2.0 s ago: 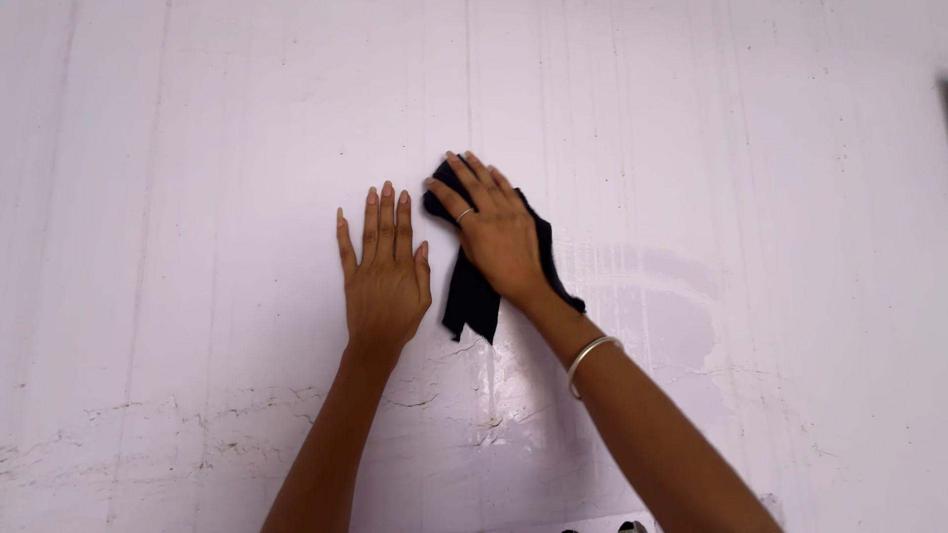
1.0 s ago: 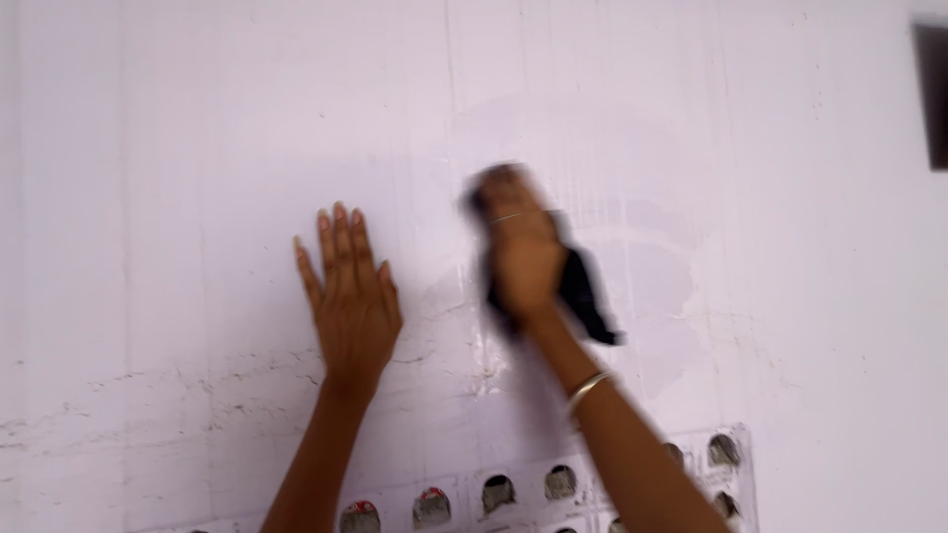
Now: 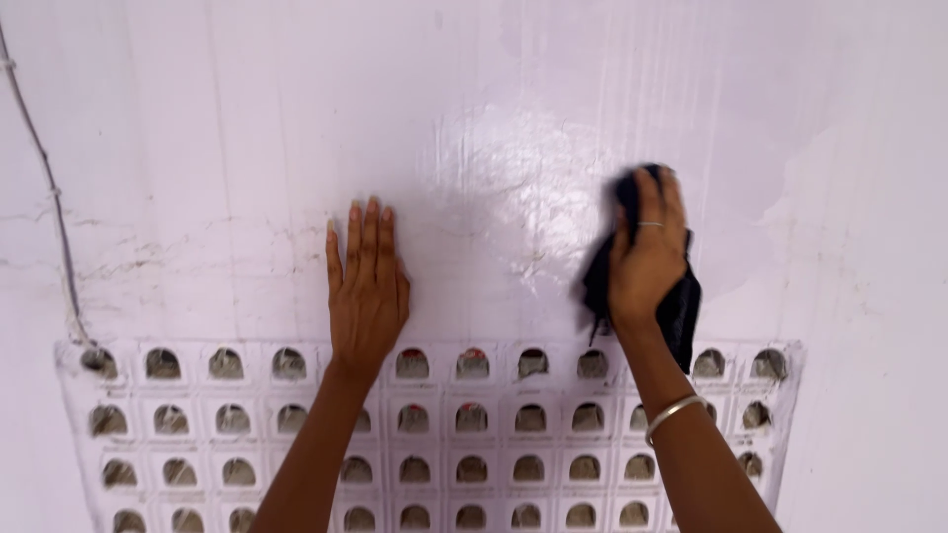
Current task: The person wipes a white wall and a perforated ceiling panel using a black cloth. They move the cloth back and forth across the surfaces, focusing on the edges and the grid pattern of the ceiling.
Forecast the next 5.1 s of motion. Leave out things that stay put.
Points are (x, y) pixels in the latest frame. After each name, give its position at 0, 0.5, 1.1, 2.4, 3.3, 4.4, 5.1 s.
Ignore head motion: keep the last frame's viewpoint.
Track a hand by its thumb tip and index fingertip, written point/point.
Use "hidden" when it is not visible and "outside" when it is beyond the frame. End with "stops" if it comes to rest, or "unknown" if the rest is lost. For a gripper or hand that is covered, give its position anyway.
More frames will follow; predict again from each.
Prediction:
black cloth: (640, 274) (456, 337) (366, 399) (178, 517) outside outside outside
left hand: (392, 259)/(382, 207) (452, 320)/(418, 263) (372, 375)/(340, 315) (149, 496)/(159, 458) (3, 532)/(2, 499) outside/(89, 502) outside/(91, 474)
right hand: (631, 203)/(652, 171) (442, 292)/(445, 253) (383, 330)/(389, 329) outside/(202, 489) outside (122, 521)/(143, 487) (158, 500)/(177, 475)

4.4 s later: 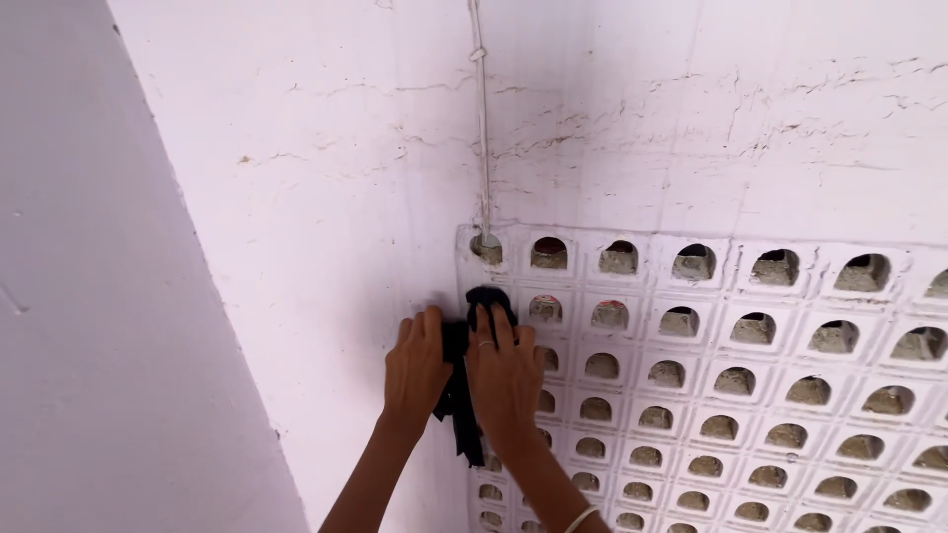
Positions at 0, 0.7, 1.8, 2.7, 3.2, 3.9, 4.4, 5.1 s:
black cloth: (464, 363) (458, 346) (539, 316) (522, 338) (563, 362) (603, 376) (614, 374) (695, 389)
left hand: (441, 349)/(437, 317) (436, 342)/(431, 297) (508, 328)/(510, 288) (488, 339)/(490, 304) (516, 359)/(519, 316) (555, 371)/(561, 339) (574, 372)/(574, 335) (642, 394)/(648, 356)
right hand: (471, 333)/(479, 308) (482, 320)/(489, 302) (576, 254)/(591, 247) (572, 275)/(577, 269) (625, 342)/(639, 335) (672, 361)/(684, 352) (679, 350)/(689, 342) (765, 362)/(779, 354)

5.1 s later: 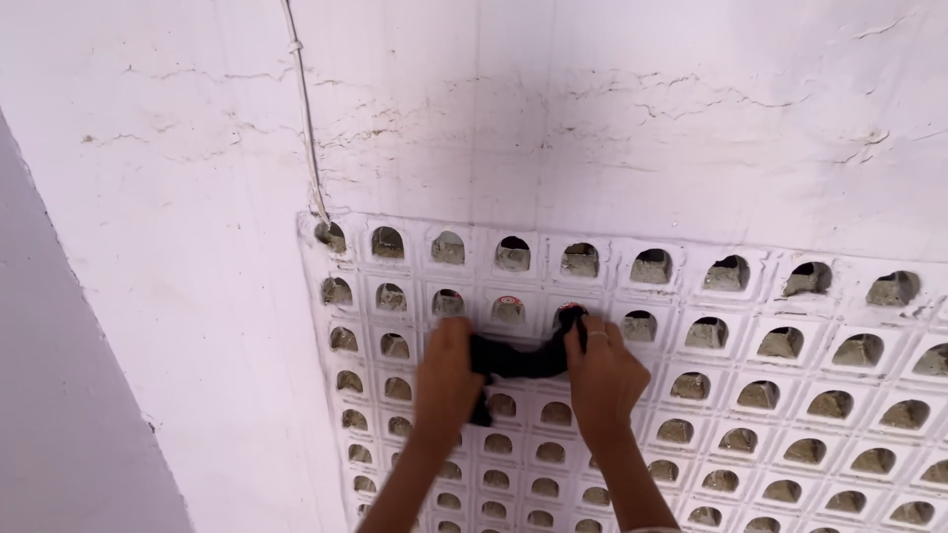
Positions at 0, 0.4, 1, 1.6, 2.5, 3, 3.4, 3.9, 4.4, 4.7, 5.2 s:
black cloth: (511, 360) (537, 391) (535, 401) (566, 437) (741, 473) (762, 478) (771, 462) (814, 480) (827, 466) (879, 483) (874, 480)
left hand: (469, 368)/(470, 333) (511, 383)/(507, 343) (506, 385)/(505, 346) (543, 403)/(533, 376) (740, 434)/(741, 408) (748, 436)/(738, 411) (710, 432)/(704, 401) (751, 444)/(731, 428) (784, 420)/(764, 417) (787, 416)/(770, 404) (788, 417)/(769, 403)
right hand: (567, 330)/(579, 322) (580, 354)/(589, 342) (582, 380)/(586, 365) (563, 421)/(583, 382) (747, 446)/(769, 414) (771, 428)/(793, 404) (747, 427)/(810, 410) (812, 443)/(827, 412) (845, 406)/(857, 385) (860, 413)/(857, 384) (855, 422)/(860, 390)

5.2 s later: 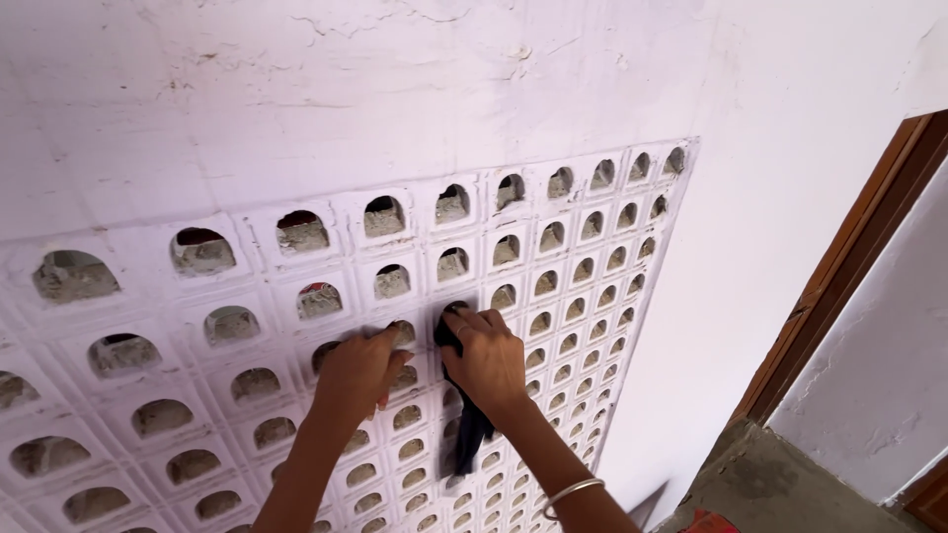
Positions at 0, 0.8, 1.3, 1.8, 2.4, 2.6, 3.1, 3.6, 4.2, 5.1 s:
black cloth: (465, 388) (504, 363) (512, 356) (507, 364) (508, 378) (518, 378) (522, 375) (510, 334) (486, 353) (465, 359)
left hand: (410, 353)/(399, 342) (403, 354)/(392, 348) (408, 356)/(392, 334) (509, 418)/(461, 360) (445, 365)/(448, 331) (490, 336)/(498, 317) (459, 359)/(489, 334) (399, 356)/(403, 337) (366, 352)/(345, 331) (362, 359)/(342, 337)
right hand: (452, 344)/(455, 315) (505, 331)/(523, 295) (509, 303)/(510, 286) (513, 304)/(508, 287) (551, 289)/(540, 323) (514, 317)/(498, 317) (519, 325)/(507, 308) (488, 311)/(491, 289) (456, 316)/(456, 288) (460, 320)/(456, 298)

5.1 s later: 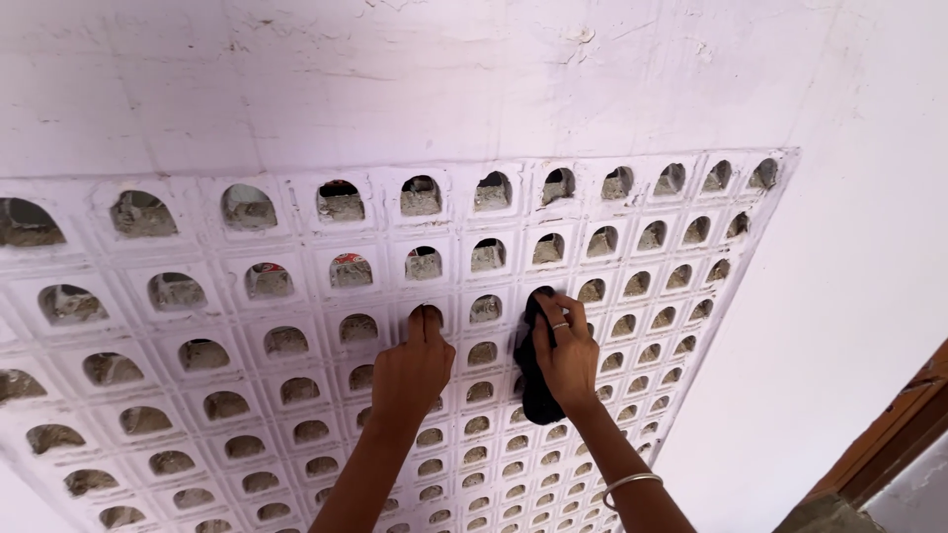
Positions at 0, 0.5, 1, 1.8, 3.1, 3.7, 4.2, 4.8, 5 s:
black cloth: (538, 360) (555, 355) (534, 331) (583, 367) (580, 360) (610, 355) (587, 360) (645, 344) (633, 337)
right hand: (539, 319)/(539, 296) (523, 315)/(527, 289) (532, 309)/(539, 291) (627, 314)/(620, 298) (586, 307)/(589, 297) (596, 311)/(600, 296) (594, 310)/(600, 299) (659, 303)/(672, 297) (643, 288)/(648, 278)

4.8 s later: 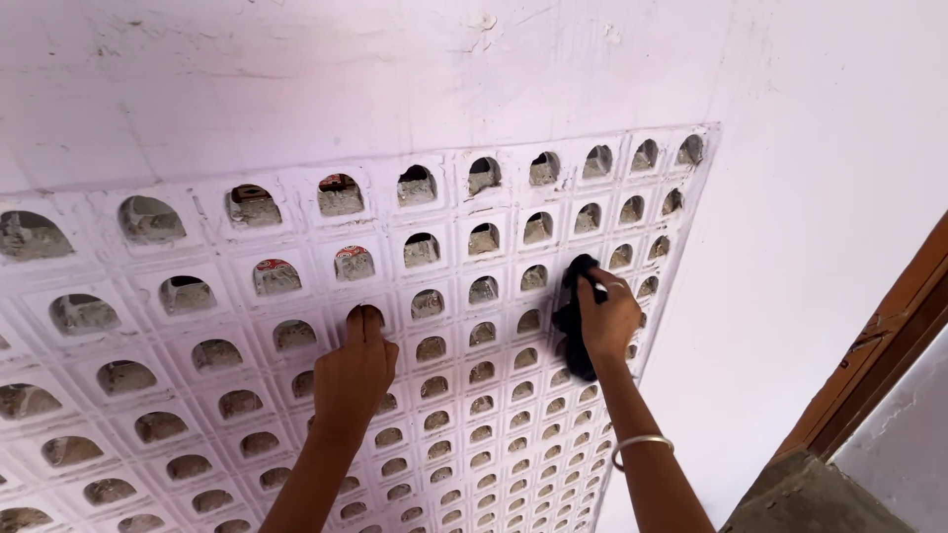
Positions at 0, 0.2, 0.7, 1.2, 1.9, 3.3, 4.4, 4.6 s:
black cloth: (578, 320) (566, 314) (569, 305) (584, 293) (554, 296) (568, 312) (599, 287) (602, 287)
left hand: (378, 338)/(366, 316) (374, 335)/(362, 317) (365, 329)/(353, 311) (369, 328)/(354, 306) (375, 326)/(355, 306) (483, 312)/(497, 274) (492, 304)/(486, 307) (507, 301)/(494, 273)
right hand: (587, 280)/(599, 273) (572, 267)/(575, 257) (567, 259)/(570, 253) (568, 249)/(570, 245) (562, 246)/(577, 239) (565, 256)/(569, 248) (598, 246)/(610, 240) (604, 249)/(611, 222)

